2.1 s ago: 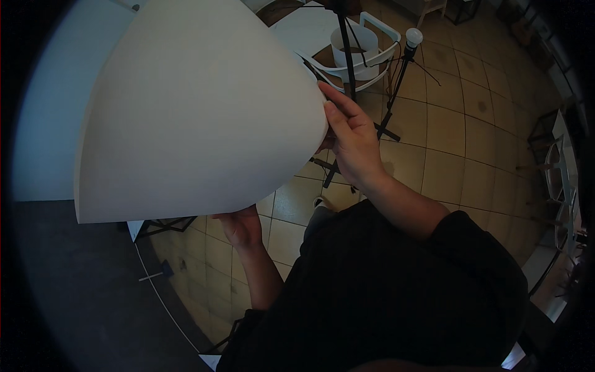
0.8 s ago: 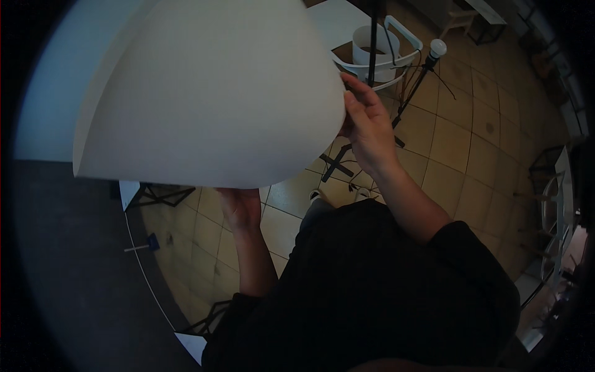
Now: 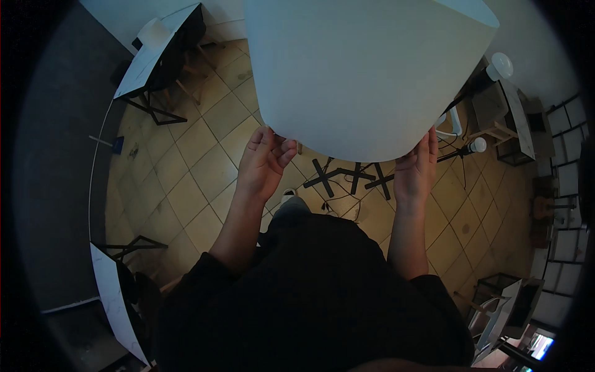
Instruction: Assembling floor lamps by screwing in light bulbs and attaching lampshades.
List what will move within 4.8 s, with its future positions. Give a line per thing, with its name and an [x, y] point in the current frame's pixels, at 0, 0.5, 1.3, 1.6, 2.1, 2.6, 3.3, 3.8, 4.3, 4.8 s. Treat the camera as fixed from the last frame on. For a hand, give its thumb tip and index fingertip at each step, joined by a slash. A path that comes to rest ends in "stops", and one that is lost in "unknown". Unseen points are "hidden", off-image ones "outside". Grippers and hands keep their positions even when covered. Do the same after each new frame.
large white lampshade: [363, 70] [365, 79] [376, 71] [374, 72] [377, 76] [382, 77] [352, 66] [390, 39] stops
left hand: [263, 130]/[275, 126] [280, 139]/[287, 129] [288, 136]/[299, 127] [290, 139]/[300, 134] [291, 139]/[298, 138] [292, 138]/[300, 135] [260, 120]/[262, 117] [255, 135]/[263, 132] [327, 229]/[339, 216] [333, 203]/[371, 208]
right hand: [428, 135]/[427, 122] [432, 140]/[431, 126] [437, 141]/[435, 127] [434, 142]/[433, 127] [435, 143]/[434, 129] [435, 145]/[434, 130] [425, 142]/[421, 122] [401, 207]/[395, 197] [346, 236]/[345, 218] [376, 269]/[346, 232]

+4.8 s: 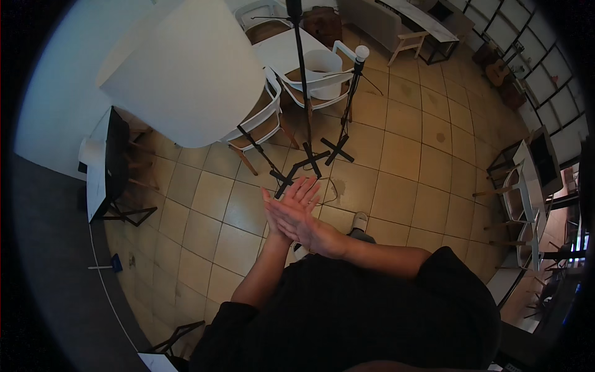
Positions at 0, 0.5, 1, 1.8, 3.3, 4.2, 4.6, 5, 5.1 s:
white lampshade with seam: [323, 73] [323, 73] [323, 73] [323, 73] [322, 79] [321, 82] [315, 66] [331, 60] [333, 60]
tall black floor lamp stand with bulb: [302, 70] [302, 70] [302, 70] [302, 70] [292, 55] [295, 52] [291, 65] stops
left hand: [261, 192]/[298, 178] [334, 173]/[352, 174] [290, 158]/[326, 156] [292, 99]/[280, 89] [277, 46]/[258, 50] [287, 46]/[267, 50] [278, 56]/[266, 58] [276, 56]/[275, 53] [277, 56]/[276, 52]
right hand: [304, 213]/[272, 203] [380, 158]/[353, 144] [334, 194]/[319, 165] [387, 140]/[394, 141] [333, 90]/[335, 91] [341, 91]/[334, 86] [330, 60]/[325, 54] [336, 46]/[334, 42] [337, 44]/[336, 41]

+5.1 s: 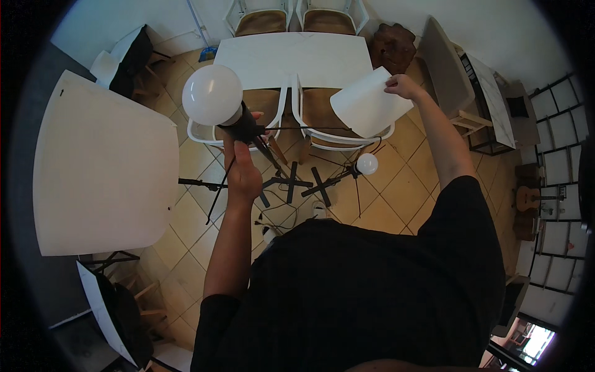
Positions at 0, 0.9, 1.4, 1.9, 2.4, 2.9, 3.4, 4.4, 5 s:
white lampshade with seam: [370, 103] [408, 45] [437, 92] [516, 229] [524, 255] [488, 208] [478, 269] [446, 229] [416, 187]
tall black floor lamp stand with bulb: [259, 144] [265, 131] stops
left hand: [234, 137]/[249, 115] [267, 174]/[259, 157] [406, 198]/[406, 162] [408, 173]/[413, 168] [383, 158]/[395, 149] [349, 152]/[374, 118] [346, 135]/[357, 107] [358, 175]/[385, 153] [333, 102]/[364, 89]
right hand: [386, 90]/[388, 83] [491, 17]/[489, 11] unknown

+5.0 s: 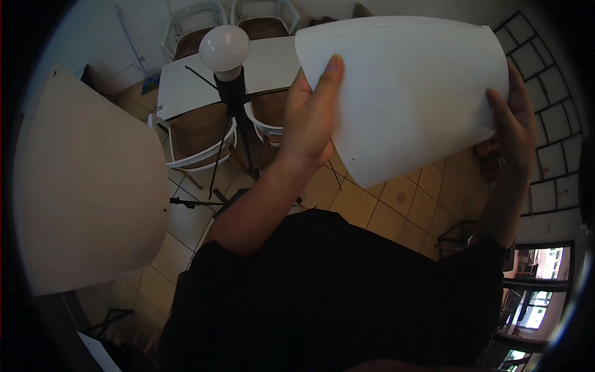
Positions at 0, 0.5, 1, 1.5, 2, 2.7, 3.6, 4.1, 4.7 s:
white lampshade with seam: [404, 95] [427, 48] [257, 32] [172, 120] [149, 159] [142, 170] [201, 120] [206, 125] [207, 141]
tall black floor lamp stand with bulb: [242, 130] [242, 130] [231, 135] [223, 156] [238, 235] [241, 234] [249, 209] stops
left hand: [331, 57]/[346, 50] [284, 167]/[303, 163] [185, 201]/[205, 186] [196, 197]/[197, 184] [194, 190]/[203, 176] [193, 189]/[208, 180] [201, 174]/[212, 166] [204, 175]/[214, 165] [211, 178]/[219, 175]

